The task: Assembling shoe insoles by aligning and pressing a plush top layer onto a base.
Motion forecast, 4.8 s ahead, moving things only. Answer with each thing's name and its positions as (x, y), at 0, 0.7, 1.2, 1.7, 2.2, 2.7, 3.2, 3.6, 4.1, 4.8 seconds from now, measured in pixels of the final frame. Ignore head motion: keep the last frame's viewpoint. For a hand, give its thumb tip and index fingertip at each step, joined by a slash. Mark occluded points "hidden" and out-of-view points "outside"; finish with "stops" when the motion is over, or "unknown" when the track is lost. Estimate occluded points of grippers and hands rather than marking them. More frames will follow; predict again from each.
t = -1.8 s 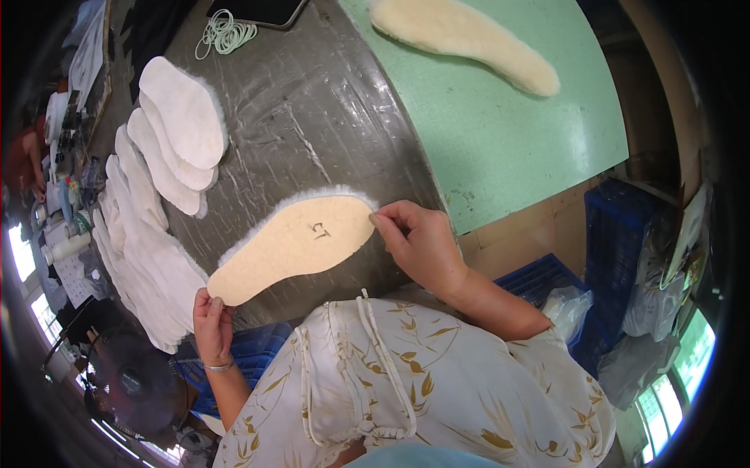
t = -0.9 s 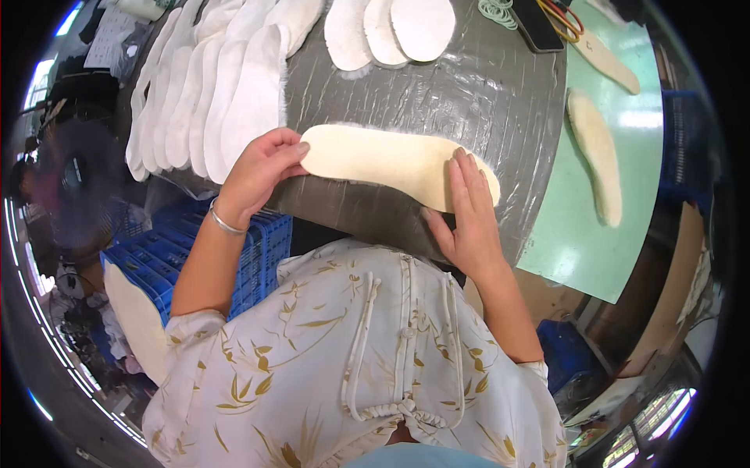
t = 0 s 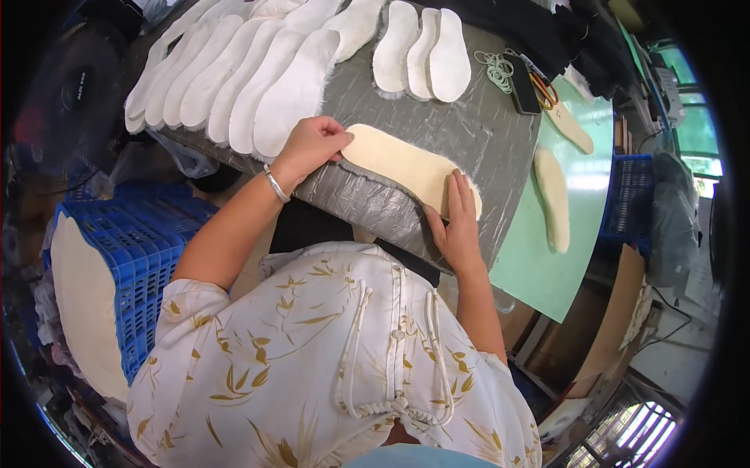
beige foam insole base: (412, 167) (410, 166) (409, 168) (406, 169) (400, 171) (399, 165) (402, 171) (405, 175) (404, 172) (414, 187)
white plush insole layer: (407, 178) (407, 178) (407, 178) (405, 178) (399, 178) (396, 171) (397, 176) (392, 182) (395, 175) (411, 162)
left hand: (351, 138)/(346, 141) (350, 139)/(345, 141) (355, 137)/(348, 140) (336, 137)/(332, 124) (295, 146)/(295, 126) (342, 146)/(354, 135) (351, 155)/(357, 138) (362, 155)/(370, 146) (367, 168)/(367, 139) (367, 168)/(375, 141)
right hand: (428, 210)/(453, 178) (430, 210)/(453, 177) (377, 173)/(385, 136) (363, 172)/(367, 138) (367, 172)/(379, 128) (375, 173)/(394, 129) (376, 177)/(396, 134) (388, 182)/(405, 137) (376, 178)/(387, 142) (422, 192)/(437, 153)

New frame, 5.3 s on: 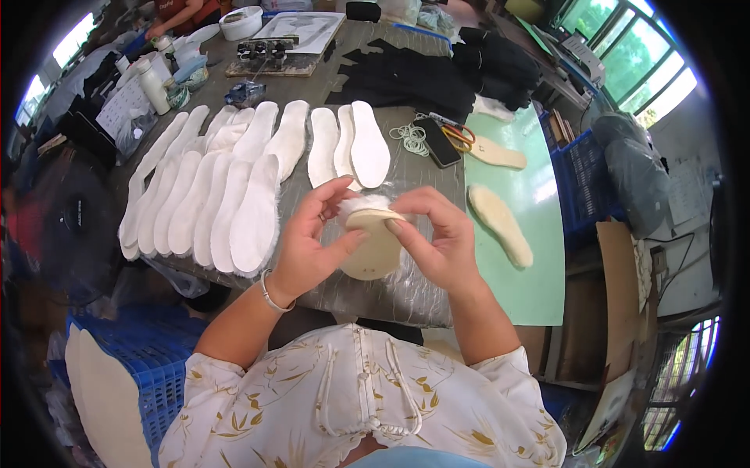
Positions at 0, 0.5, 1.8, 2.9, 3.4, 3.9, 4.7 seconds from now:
beige foam insole base: (373, 243) (377, 232) (337, 224) (348, 247) (357, 255) (369, 234) (371, 232)
white plush insole layer: (370, 216) (370, 218) (346, 216) (354, 252) (361, 261) (371, 240) (377, 234)
left hand: (359, 230)/(350, 181) (377, 244)/(371, 198) (312, 210)/(331, 201) (353, 226)/(367, 235) (377, 226)/(393, 220) (374, 193)/(398, 207) (378, 207)/(397, 177)
right hand: (391, 227)/(392, 214) (401, 221)/(401, 210) (365, 258)/(365, 235) (406, 225)/(419, 191) (408, 225)/(407, 210) (408, 203)/(417, 186) (415, 189)/(404, 175)

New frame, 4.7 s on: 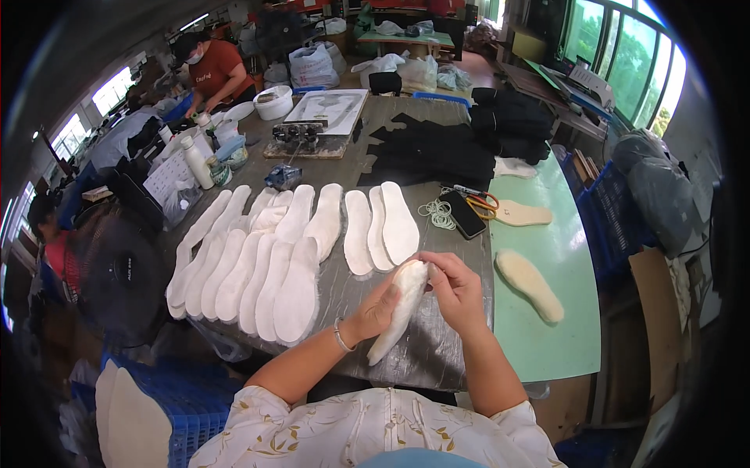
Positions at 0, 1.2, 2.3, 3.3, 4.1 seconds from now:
beige foam insole base: (395, 310) (393, 309) (371, 289) (366, 276) (371, 259)
white plush insole layer: (400, 311) (390, 317) (374, 295) (380, 303) (378, 300)
left hand: (398, 288)/(417, 258) (413, 270)/(412, 254) (378, 251)/(367, 260) (350, 224)/(373, 247) (360, 215)/(365, 228)
right hand: (431, 269)/(421, 257) (418, 275)/(421, 271) (385, 272)/(381, 264) (392, 289)/(391, 283) (401, 326)/(383, 314)

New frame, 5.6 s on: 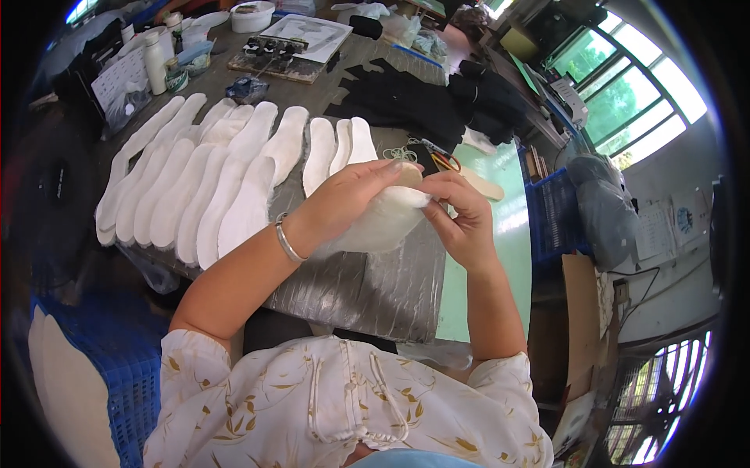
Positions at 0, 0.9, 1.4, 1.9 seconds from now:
beige foam insole base: (389, 190) (402, 203) (404, 208) (416, 223)
white plush insole layer: (381, 222) (401, 223) (402, 229) (422, 232)
left hand: (397, 164)/(422, 172) (399, 233)/(424, 188) (401, 236)/(425, 193) (412, 244)/(427, 223)
right hand: (423, 205)/(415, 192) (424, 214)/(426, 200) (426, 219)/(428, 208) (440, 233)/(434, 203)

